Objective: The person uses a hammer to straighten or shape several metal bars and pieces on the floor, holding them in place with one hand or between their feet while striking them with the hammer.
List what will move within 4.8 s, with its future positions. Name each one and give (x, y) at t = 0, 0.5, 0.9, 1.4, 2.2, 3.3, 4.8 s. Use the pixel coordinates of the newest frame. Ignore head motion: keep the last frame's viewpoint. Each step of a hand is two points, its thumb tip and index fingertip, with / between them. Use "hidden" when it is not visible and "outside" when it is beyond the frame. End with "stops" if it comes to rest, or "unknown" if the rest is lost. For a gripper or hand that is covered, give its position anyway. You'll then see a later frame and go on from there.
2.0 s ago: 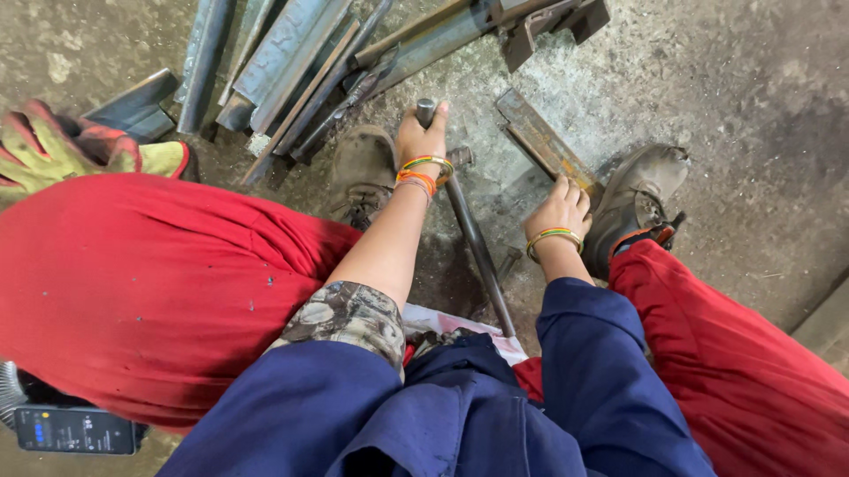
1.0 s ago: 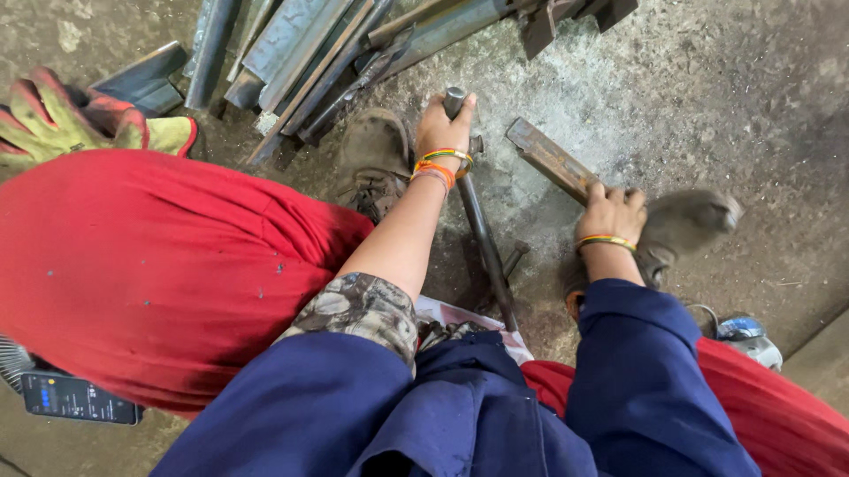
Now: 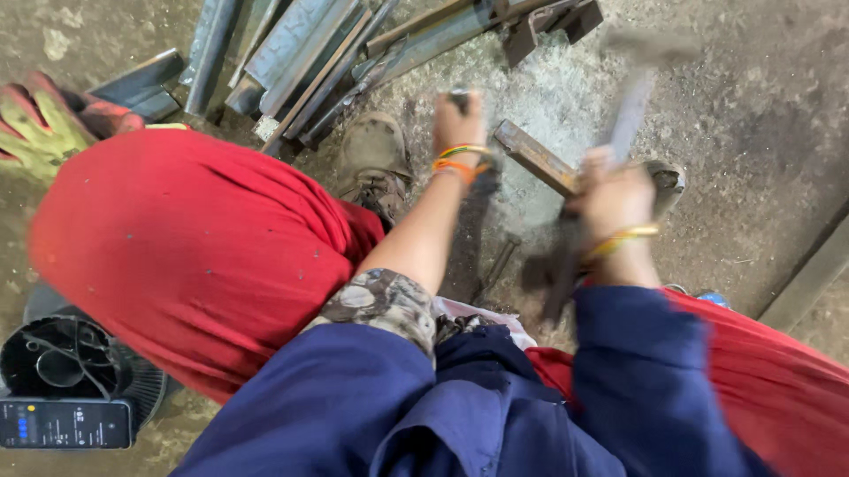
metal-handled hammer: (610, 159) (658, 203) (693, 236) (734, 274) (625, 182) (652, 258) (620, 201)
steel chisel: (459, 103) (565, 114) (544, 132) (541, 146) (526, 161) (541, 160) (524, 169)
left hand: (475, 91)/(463, 99) (595, 109)/(610, 86) (579, 128)/(593, 104) (572, 138)/(576, 127) (552, 152)/(552, 147) (568, 159)/(572, 144) (559, 187)/(558, 168)
right hand: (594, 160)/(594, 174) (670, 139)/(664, 138) (708, 162)/(700, 165) (753, 205)/(741, 209) (629, 214)/(627, 225) (660, 208)/(654, 222) (628, 235)/(626, 249)

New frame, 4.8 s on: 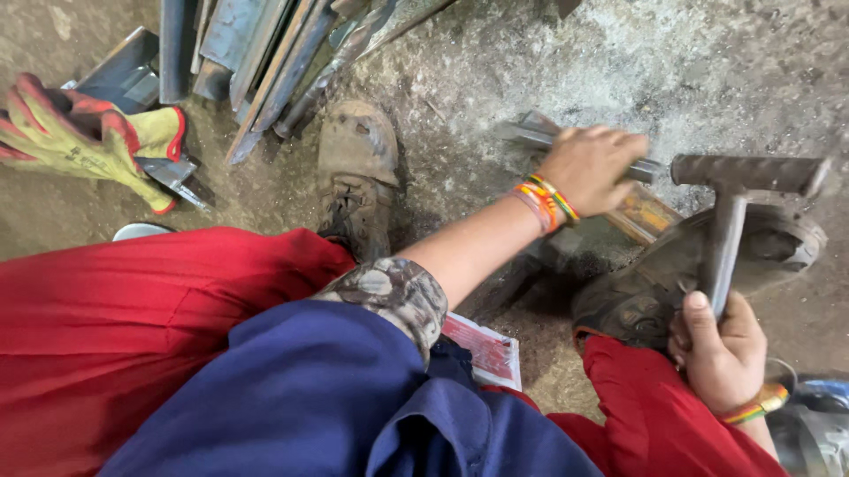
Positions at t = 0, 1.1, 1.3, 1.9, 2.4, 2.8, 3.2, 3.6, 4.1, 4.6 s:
metal-handled hammer: (723, 252) (761, 394) (757, 394) (722, 375) (737, 385) (708, 261) (733, 380) (766, 293) (769, 312) (783, 327)
steel chisel: (586, 152) (604, 172) (604, 171) (576, 151) (587, 158) (586, 144) (590, 175) (572, 149) (595, 169) (583, 144)
left hand: (640, 187)/(646, 154) (656, 210)/(655, 185) (655, 214)/(652, 192) (629, 189)/(623, 171) (636, 188)/(634, 172) (643, 176)/(637, 153) (637, 219)/(640, 195) (625, 177)/(620, 163) (651, 227)/(651, 193) (636, 179)/(630, 164)
right hand: (730, 298)/(721, 313) (741, 378)/(785, 357) (733, 364)/(767, 351) (755, 338)/(772, 348) (734, 384)/(775, 378) (697, 308)/(709, 323) (723, 377)/(779, 354) (718, 327)/(729, 323) (751, 316)/(733, 335) (773, 326)/(755, 335)

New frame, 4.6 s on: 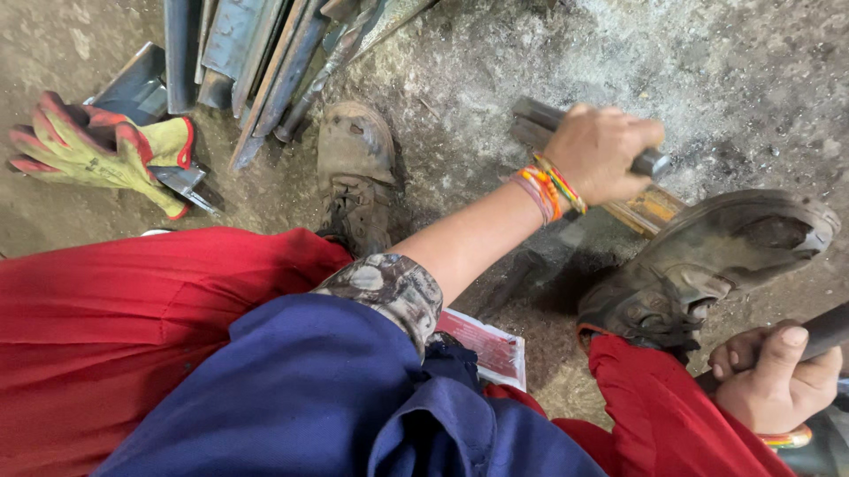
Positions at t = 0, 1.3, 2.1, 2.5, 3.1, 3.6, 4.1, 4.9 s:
metal-handled hammer: (816, 334) (844, 337) outside stops
steel chisel: (590, 136) (551, 123) (459, 98) (490, 89) (426, 99) (407, 110) (375, 241) (620, 306)
rusty angle iron piece: (604, 179) (604, 179) (604, 179) (604, 179) (672, 197) (592, 158) (488, 257) (497, 266)
left hand: (648, 172)/(642, 156) (608, 121)/(596, 116) (501, 81)/(486, 98) (525, 83)/(503, 79) (451, 68)/(450, 92) (412, 70)/(439, 92) (381, 219)/(402, 233) (517, 365)/(510, 309)
right hand: (802, 333)/(783, 342) (807, 339)/(794, 349) outside (846, 333)/outside (645, 200)/(650, 184) (592, 166)/(599, 148) (511, 292)/(521, 270) (574, 299)/(602, 283)

